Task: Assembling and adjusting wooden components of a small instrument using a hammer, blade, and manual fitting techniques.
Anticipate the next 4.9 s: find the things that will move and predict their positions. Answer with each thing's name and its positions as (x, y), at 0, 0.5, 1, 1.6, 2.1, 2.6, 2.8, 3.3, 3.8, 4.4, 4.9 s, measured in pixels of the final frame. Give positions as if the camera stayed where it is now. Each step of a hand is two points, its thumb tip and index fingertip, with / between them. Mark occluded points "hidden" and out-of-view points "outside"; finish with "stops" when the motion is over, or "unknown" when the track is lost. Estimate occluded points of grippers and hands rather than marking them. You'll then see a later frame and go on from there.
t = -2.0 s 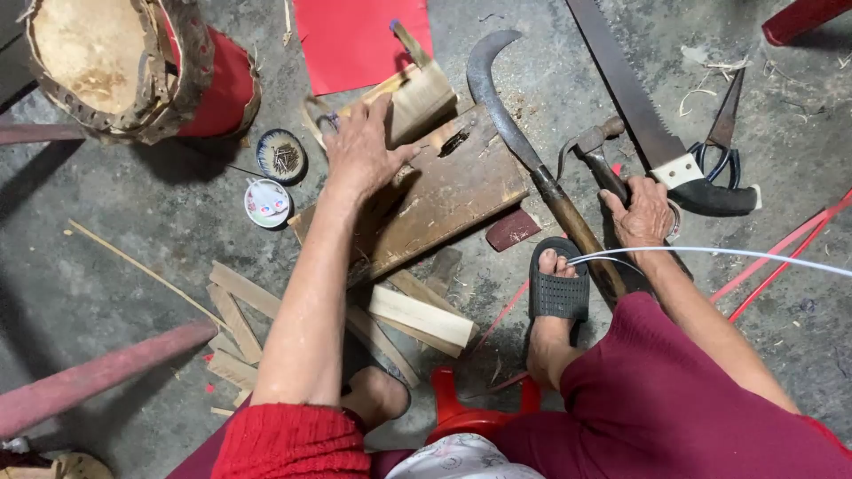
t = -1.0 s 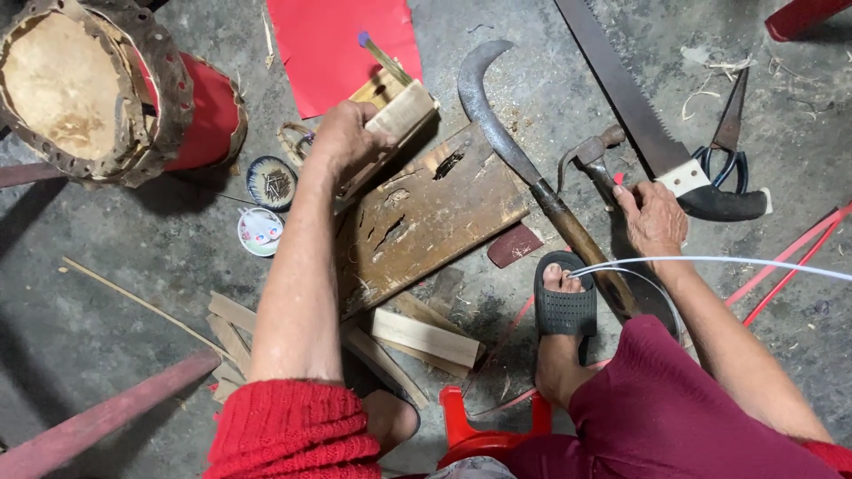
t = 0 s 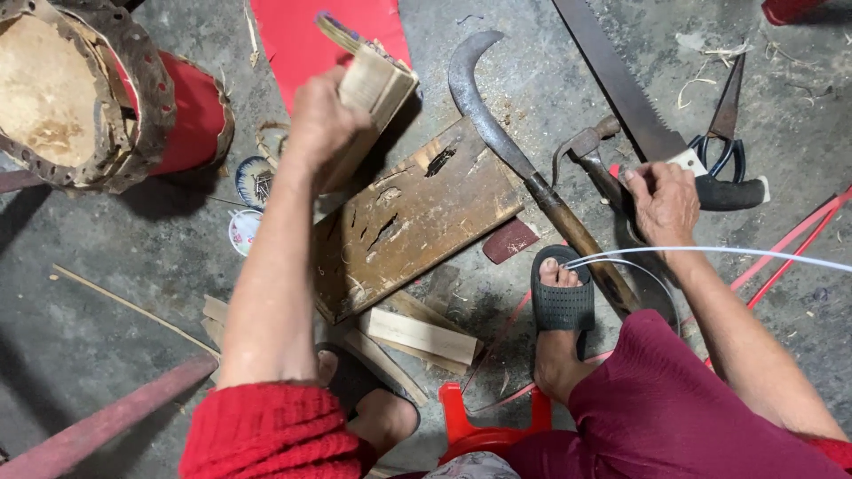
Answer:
wooden slat drum frame with bamboo hoops: (349, 106) (371, 101) (479, 210) (474, 219) (550, 148) (537, 144) (502, 146) (435, 152) (415, 167) (427, 177) (429, 188)
left hand: (369, 120)/(366, 89) (385, 140)/(385, 77) (503, 259)/(511, 209) (520, 250)/(511, 247) (504, 266)/(459, 242) (470, 218)/(463, 229) (490, 225)/(479, 211) (464, 214)/(449, 199) (459, 211)/(441, 199) (466, 207)/(453, 212) (476, 211)/(471, 226)
right hand: (629, 172)/(641, 180) (559, 160)/(577, 67) (543, 232)/(549, 200) (540, 261)/(547, 238) (557, 238)/(564, 228) (555, 237)/(559, 247) (554, 237)/(536, 246) (526, 228)/(513, 221) (530, 198)/(560, 141) (496, 162)/(490, 141) (498, 169)/(492, 139)

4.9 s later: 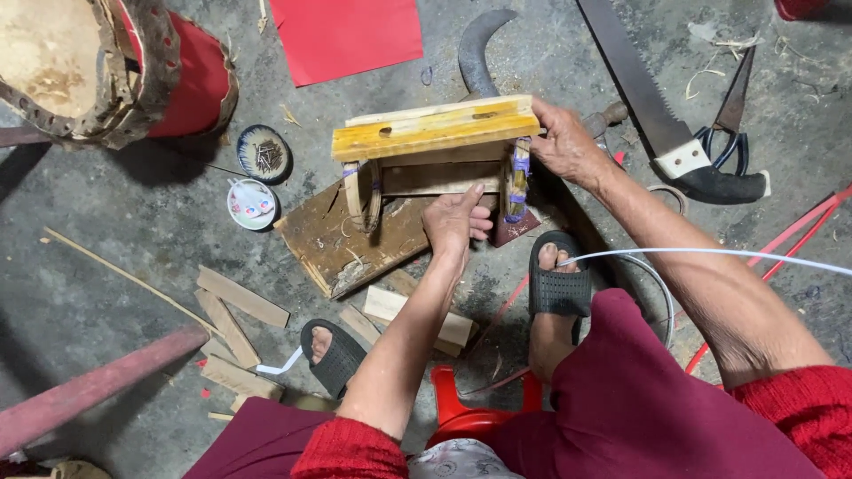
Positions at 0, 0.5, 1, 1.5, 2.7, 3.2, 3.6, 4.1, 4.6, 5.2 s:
claw hammer with black handle: (620, 180) (620, 180) (620, 180) (620, 180) hidden (623, 187) (641, 188) (612, 234) (609, 234) (635, 200)
left hand: (481, 184)/(474, 200) (474, 197)/(465, 203) (470, 200)/(470, 196) (466, 197)/(465, 199) (424, 149)/(450, 126) (421, 146)/(451, 120) (418, 146)/(450, 116) (416, 148)/(450, 116) (422, 147)/(453, 119) (421, 152)/(449, 126)
right hand: (505, 139)/(501, 108) (498, 136)/(498, 115) (499, 136)/(499, 113) (496, 142)/(498, 108) (564, 115)/(582, 70) (602, 188)/(619, 164) (619, 180)/(628, 167) (581, 228)/(580, 208) (571, 225)/(571, 205) (605, 195)/(619, 175)

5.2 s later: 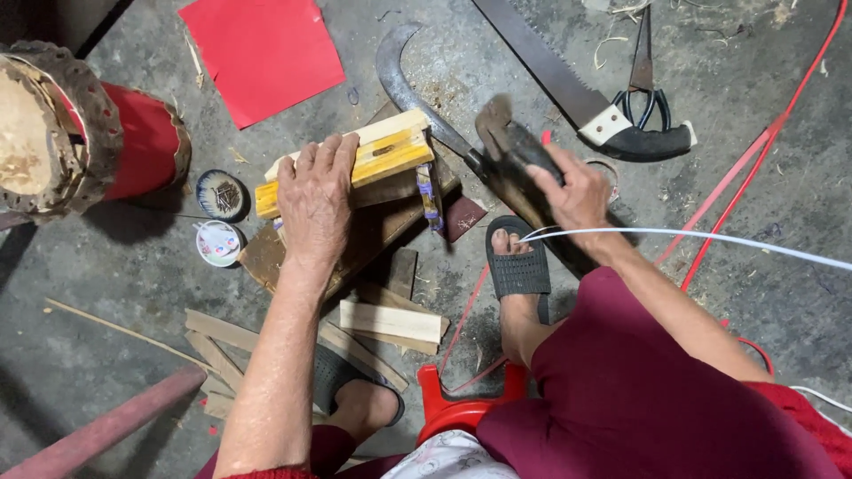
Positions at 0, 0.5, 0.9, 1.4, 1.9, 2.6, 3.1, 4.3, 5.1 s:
wooden slat drum frame with bamboo hoops: (350, 177) (347, 172) (347, 171) (349, 170) (350, 185) (281, 243) (301, 318) (239, 386) (266, 336)
claw hammer with black handle: (550, 173) (554, 193) (521, 210) (518, 212) (570, 166) (570, 178) stops
left hand: (335, 167)/(354, 138) (323, 157)/(349, 127) (327, 156)/(352, 127) (335, 156)/(355, 131) (335, 177)/(350, 153) (256, 259)/(237, 274) (283, 319)/(270, 294) (253, 333)/(219, 314) (186, 366)/(150, 350)
right hand: (530, 173)/(539, 152) (533, 187)/(538, 171) (504, 207)/(501, 188) (498, 208)/(496, 192) (550, 163)/(558, 146) (715, 212)/(725, 197) (530, 447)/(531, 388) (290, 445)/(265, 375) (371, 297)/(344, 230)

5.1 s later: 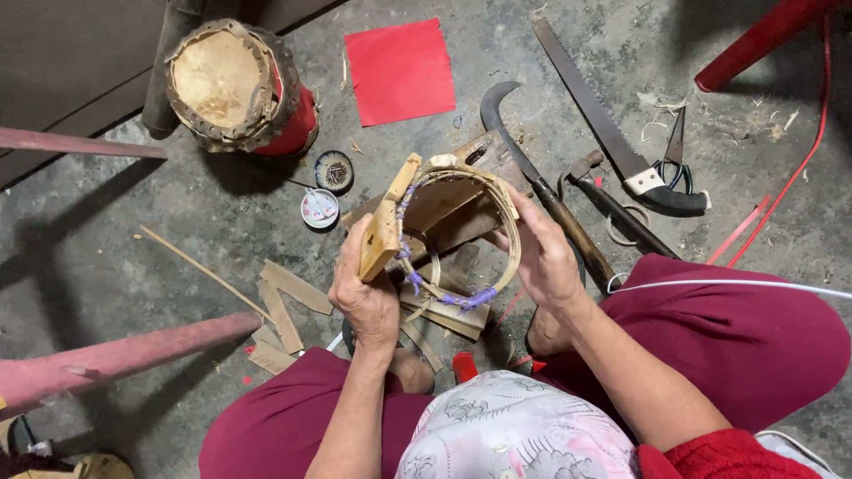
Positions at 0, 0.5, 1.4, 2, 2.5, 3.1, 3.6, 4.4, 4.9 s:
wooden slat drum frame with bamboo hoops: (437, 233) (445, 234) (401, 226) (408, 229) (413, 230) (419, 227) (434, 216) (456, 207) (451, 211)
left hand: (372, 244)/(370, 218) (380, 251)/(381, 224) (388, 245)/(377, 248) (406, 259)/(378, 253) (412, 258)/(368, 261) (424, 245)/(377, 266) (375, 254)/(394, 257) (416, 194)/(420, 186) (491, 188)/(500, 176)
right hand: (521, 215)/(497, 180) (493, 223)/(487, 191) (471, 241)/(469, 204) (472, 227)/(480, 206) (470, 236)/(480, 219) (473, 227)/(477, 224) (482, 211)/(488, 203) (496, 194)/(497, 191) (495, 195)/(498, 187)

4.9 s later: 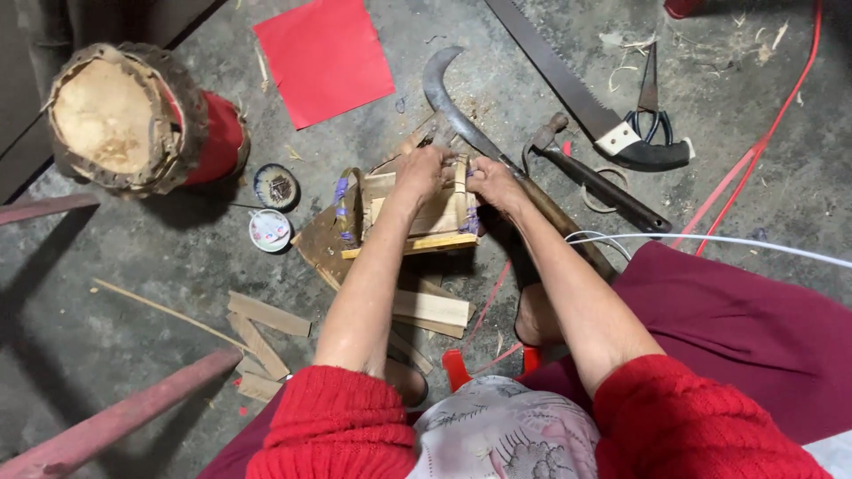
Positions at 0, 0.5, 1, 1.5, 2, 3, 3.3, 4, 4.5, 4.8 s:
wooden slat drum frame with bamboo hoops: (410, 208) (403, 205) (413, 202) (403, 195) (400, 188) (404, 196) (406, 194) (406, 209) (407, 219) (413, 221)
left hand: (449, 174)/(457, 158) (446, 171)/(451, 170) (449, 155)/(455, 164) (438, 138)/(434, 138) (433, 161)/(435, 150) (304, 193)/(310, 184) (325, 213)/(340, 215) (359, 192)/(352, 190) (365, 191)/(354, 188) (366, 189)/(355, 181)
right hand: (454, 182)/(456, 172) (456, 180)/(465, 175) (566, 387)/(553, 372) (604, 158)/(592, 161) (468, 158)/(460, 140) (463, 166)/(460, 150) (467, 171)/(464, 158) (467, 182)/(481, 174) (464, 180)/(469, 167) (471, 179)/(464, 166)

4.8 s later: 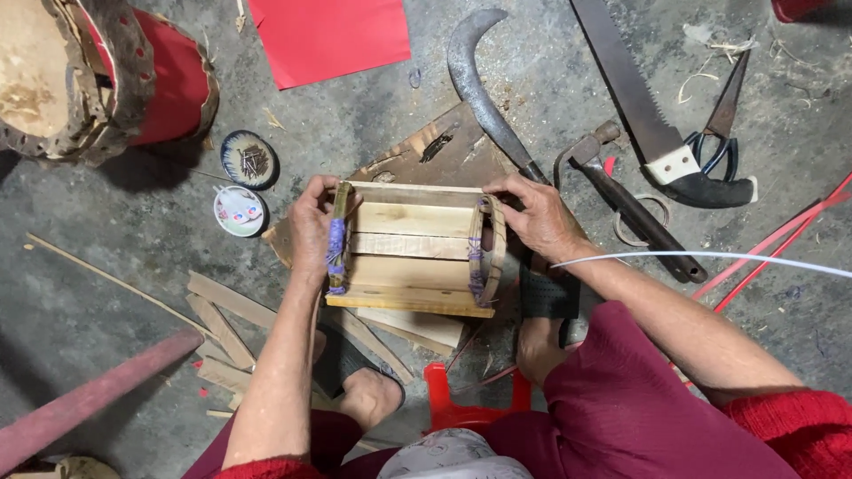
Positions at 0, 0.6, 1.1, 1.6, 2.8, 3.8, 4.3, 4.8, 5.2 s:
wooden slat drum frame with bamboo hoops: (413, 247) (410, 240) (410, 238) (412, 233) (403, 220) (389, 202) (388, 196) (391, 196) (384, 193)
left hand: (359, 198)/(347, 187) (358, 200)/(348, 196) (365, 196)/(346, 203) (366, 195)/(347, 202) (362, 187)/(346, 183) (355, 182)/(338, 178) (288, 178)/(291, 177) (490, 288)/(479, 290) (527, 263)/(490, 210)
right hand: (490, 204)/(484, 189) (495, 188)/(480, 181) (491, 187)/(479, 178) (497, 189)/(483, 174) (490, 192)/(491, 188) (480, 193)/(480, 180) stops

